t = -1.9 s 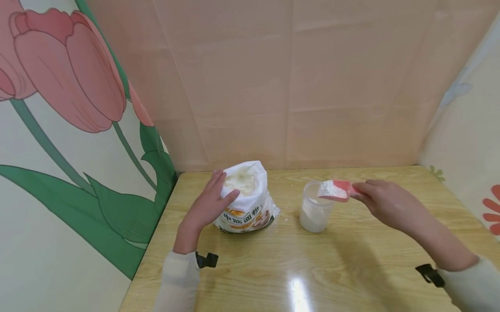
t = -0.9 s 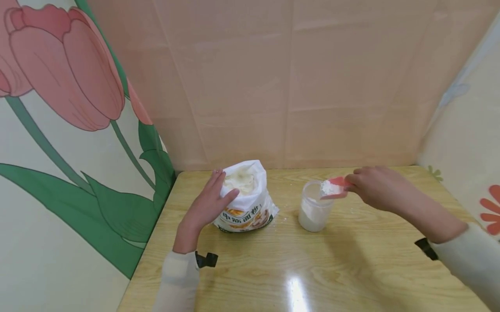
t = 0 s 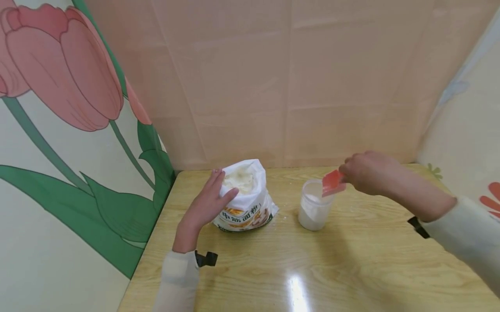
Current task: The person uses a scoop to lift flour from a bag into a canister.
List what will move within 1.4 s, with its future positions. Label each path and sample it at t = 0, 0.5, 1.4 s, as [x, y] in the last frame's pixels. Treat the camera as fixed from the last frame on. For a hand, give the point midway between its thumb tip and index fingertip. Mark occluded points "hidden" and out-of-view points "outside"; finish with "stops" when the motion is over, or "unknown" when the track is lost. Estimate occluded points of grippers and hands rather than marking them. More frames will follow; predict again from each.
pink plastic scoop: [334, 181] [321, 170] hidden
right hand: [357, 183] [344, 172] unknown

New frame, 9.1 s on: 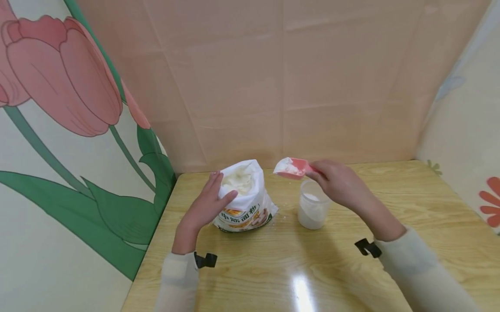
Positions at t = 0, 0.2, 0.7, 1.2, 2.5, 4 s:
pink plastic scoop: [296, 168] [301, 170] [320, 175] [324, 182] [336, 186] hidden
right hand: [317, 174] [322, 177] [341, 182] [345, 189] [358, 193] unknown

